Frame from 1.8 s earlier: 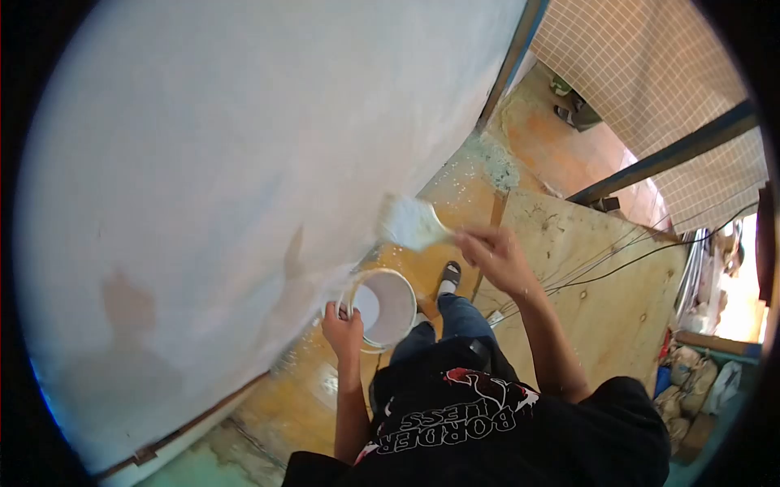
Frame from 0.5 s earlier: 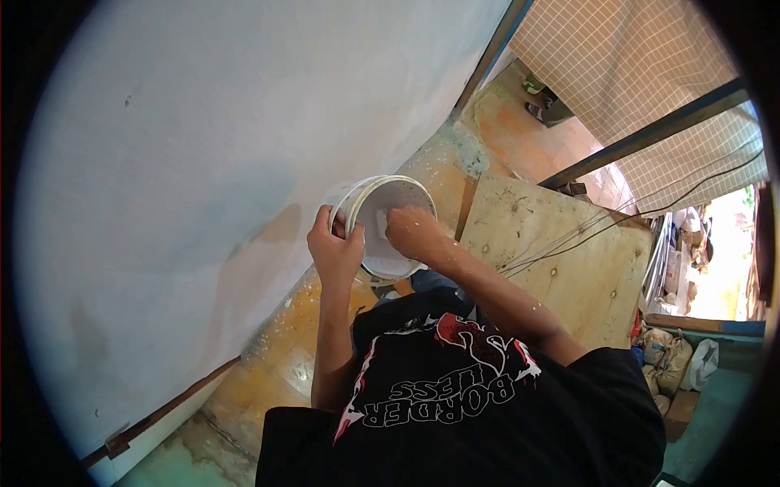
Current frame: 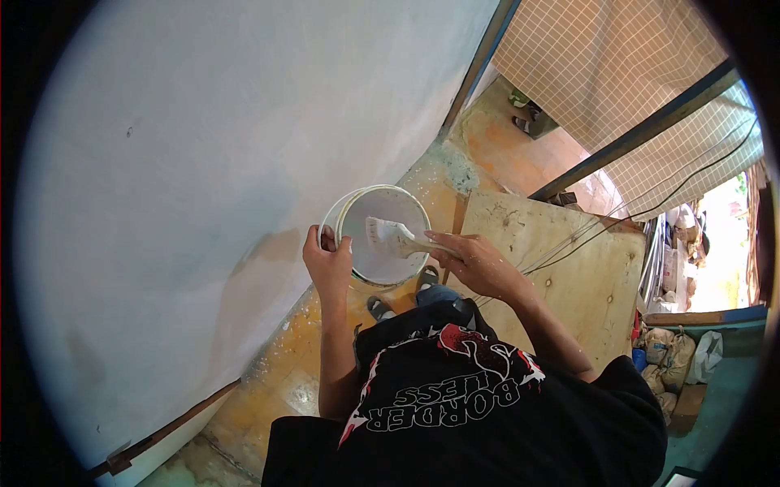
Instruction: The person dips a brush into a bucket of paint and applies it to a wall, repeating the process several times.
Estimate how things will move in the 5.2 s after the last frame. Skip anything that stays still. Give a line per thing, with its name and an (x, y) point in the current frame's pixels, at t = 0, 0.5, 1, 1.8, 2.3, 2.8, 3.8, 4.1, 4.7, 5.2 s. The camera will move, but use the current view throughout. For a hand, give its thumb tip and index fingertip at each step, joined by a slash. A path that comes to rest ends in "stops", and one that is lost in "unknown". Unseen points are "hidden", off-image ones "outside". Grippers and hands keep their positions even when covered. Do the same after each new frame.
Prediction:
white paint bucket: (380, 235) (412, 201) (458, 172) (482, 165) (490, 167) (494, 172) (497, 177) (505, 177) (505, 174) (496, 174)
paint brush: (405, 241) (461, 201) (508, 170) (525, 166) (526, 172) (530, 180) (530, 179) (532, 180) (538, 178) (528, 182)
left hand: (348, 236)/(333, 239) (379, 207)/(363, 210) (433, 181)/(421, 184) (458, 170)/(449, 168) (463, 172)/(456, 169) (470, 175)/(461, 174) (474, 177)/(465, 172) (482, 177)/(473, 173) (482, 173)/(473, 167) (473, 174)/(465, 167)
right hand: (437, 256)/(431, 237) (490, 222)/(482, 204) (536, 190)/(528, 176) (550, 185)/(544, 175) (553, 183)/(546, 174) (554, 189)/(551, 179) (553, 192)/(550, 184) (553, 193)/(550, 184) (560, 193)/(557, 183) (549, 196)/(546, 189)

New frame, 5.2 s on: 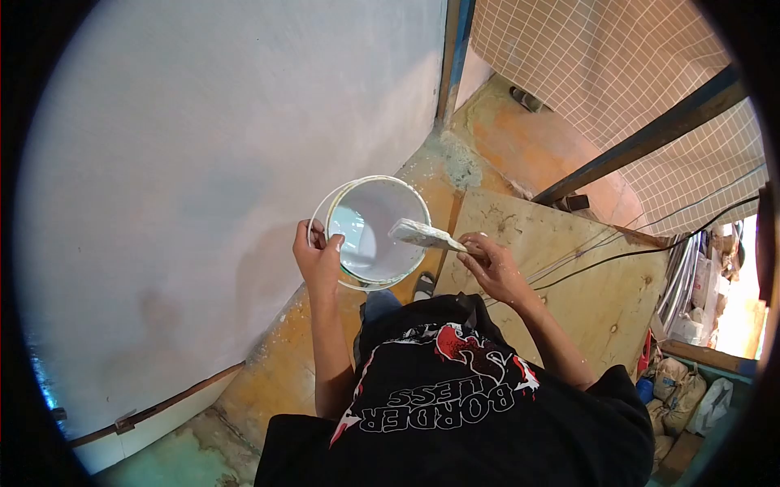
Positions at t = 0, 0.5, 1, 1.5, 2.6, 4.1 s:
white paint bucket: (377, 231) (378, 230) (371, 225) (362, 223) (354, 242) (352, 245)
paint brush: (430, 236) (423, 235) (412, 234) (397, 219) (378, 161) (371, 184)
left hand: (341, 236)/(324, 232) (342, 234)/(325, 230) (336, 228)/(320, 223) (337, 231)/(323, 224) (336, 245)/(324, 239) (334, 251)/(324, 245)
right hand: (462, 255)/(463, 243) (454, 251)/(454, 239) (443, 248)/(442, 236) (424, 232)/(421, 226) (387, 166)/(385, 173) (375, 188)/(372, 191)

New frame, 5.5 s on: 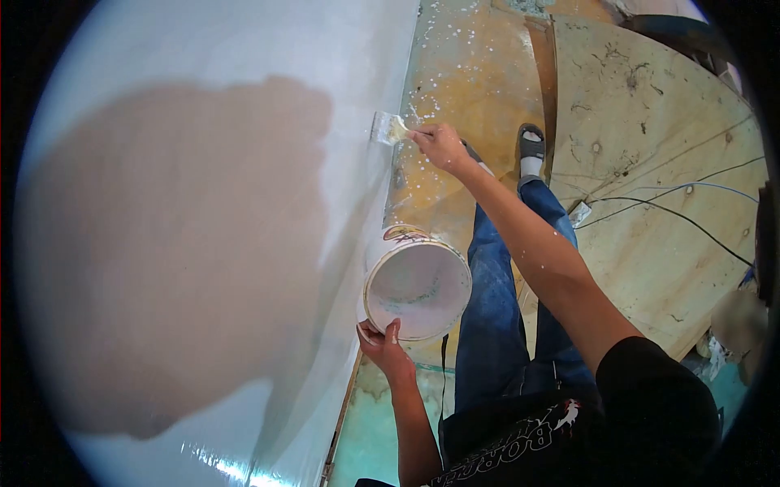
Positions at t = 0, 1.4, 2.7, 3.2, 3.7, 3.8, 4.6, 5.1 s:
white paint bucket: (417, 285) (423, 276) (430, 271) (423, 301) (433, 298) (431, 299) (425, 269) (431, 272)
paint brush: (397, 130) (405, 93) (429, 87) (286, 143) (326, 203) (378, 152) (229, 379) (350, 99)
left hand: (397, 321)/(376, 324) (408, 317)/(379, 302) (408, 310)/(388, 303) (409, 319)/(388, 309) (416, 337)/(399, 327) (413, 333)/(396, 326) (401, 320)/(379, 308) (416, 312)/(392, 302)
right hand: (411, 135)/(412, 137) (424, 98)/(424, 97) (439, 91)/(442, 94) (325, 195)/(346, 158) (366, 218)/(357, 204) (404, 164)/(402, 156) (318, 421)/(299, 384) (380, 109)/(377, 100)

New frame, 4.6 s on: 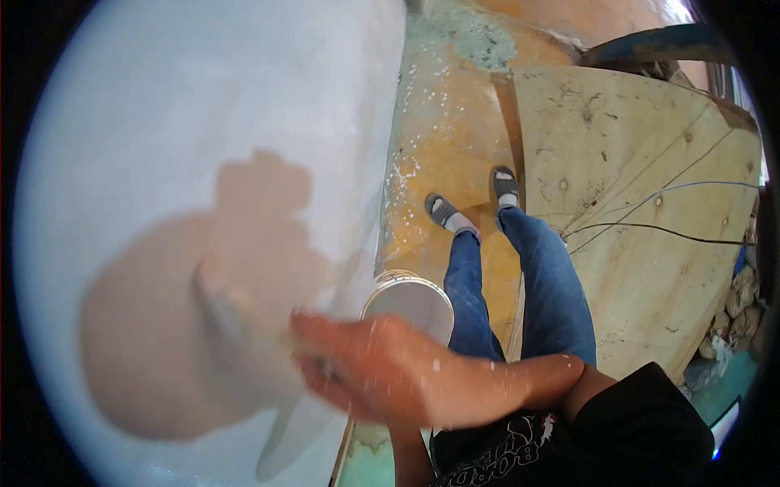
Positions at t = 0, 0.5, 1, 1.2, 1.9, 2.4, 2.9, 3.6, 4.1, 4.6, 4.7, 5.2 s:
white paint bucket: (407, 304) (412, 305) (421, 297) (438, 275) (428, 301) (426, 326) (433, 396) outside outside outside outside outside
paint brush: (256, 326) (340, 163) (371, 138) (254, 214) (387, 142) (260, 176) (544, 476) outside outside outside outside outside
left hand: (388, 350)/(368, 341) (400, 339)/(379, 333) (408, 330)/(385, 325) (404, 333)/(382, 328) (420, 334)/(401, 332) (422, 345)/(402, 349) (398, 423)/(371, 428) outside outside outside outside outside
right hand: (314, 367)/(304, 330) (362, 170)/(360, 163) (385, 144)/(392, 142) (314, 260)/(314, 227) (401, 148)/(402, 146) (304, 202)/(310, 195) (644, 463)/(626, 440) outside outside outside outside outside

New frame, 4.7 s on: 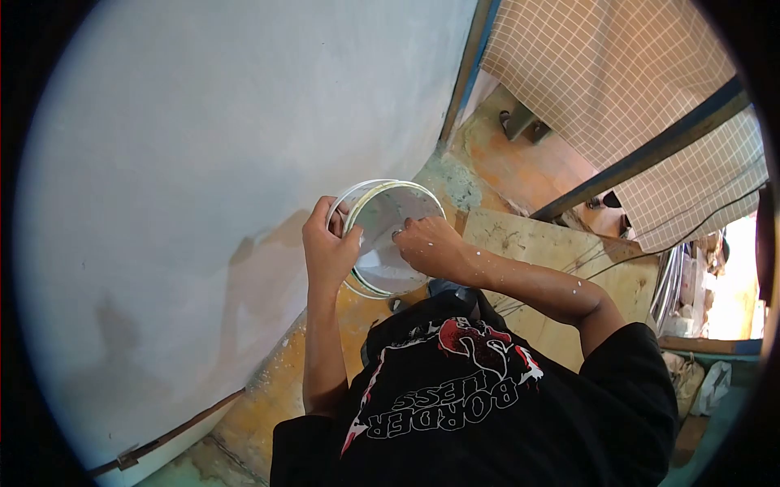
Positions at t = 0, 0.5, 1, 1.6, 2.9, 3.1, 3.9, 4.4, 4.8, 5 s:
white paint bucket: (391, 237) (404, 237) (409, 238) (409, 228) (443, 179) (451, 177) (447, 177) (446, 181) stops
paint brush: (394, 235) (405, 239) (414, 236) (450, 220) (490, 176) (492, 180) stops
left hand: (356, 227)/(346, 218) (371, 220)/(364, 210) (376, 220)/(368, 210) (369, 223)/(361, 212) (414, 180)/(403, 162) (421, 176)/(413, 160) (417, 179)/(405, 162) (417, 185)/(405, 168) stops
right hand: (410, 247)/(413, 247) (423, 261)/(425, 255) (433, 254)/(437, 254) (479, 231)/(472, 225) (517, 189)/(506, 187) (520, 189)/(509, 186) stops

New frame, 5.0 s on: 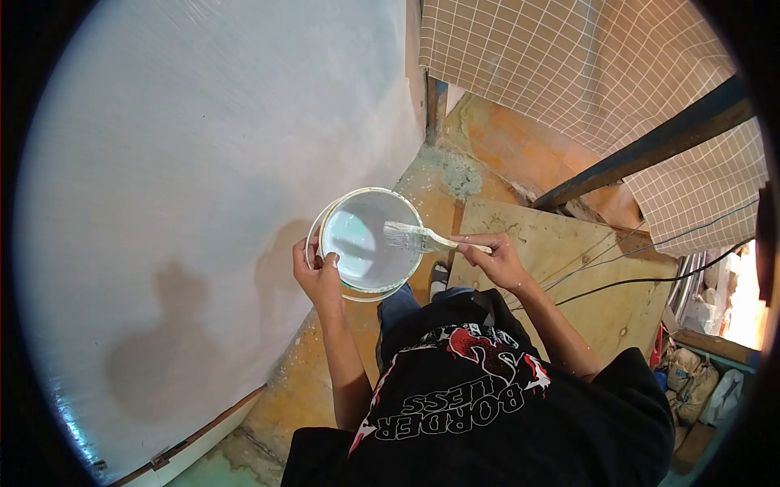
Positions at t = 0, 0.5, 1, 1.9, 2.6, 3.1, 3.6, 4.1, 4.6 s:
white paint bucket: (370, 241) (368, 245) (364, 246) (358, 236) (354, 241) (352, 243) (350, 244) (309, 268) (280, 273)
paint brush: (425, 240) (425, 240) (418, 235) (412, 239) (400, 243) (397, 248) (398, 246) (360, 188) (315, 136)
left hand: (337, 255)/(320, 239) (335, 258)/(317, 241) (330, 260)/(313, 244) (327, 254)/(308, 239) (323, 259)/(305, 244) (322, 261)/(302, 245) (320, 263)/(301, 248) (286, 291)/(266, 281) (262, 297)/(245, 289)
right hand: (464, 249)/(452, 242) (461, 247)/(450, 239) (444, 250)/(443, 240) (437, 246)/(441, 250) (426, 247)/(428, 250) (423, 250)/(423, 251) (422, 252)/(425, 255) (377, 204)/(381, 200) (325, 142)/(333, 146)

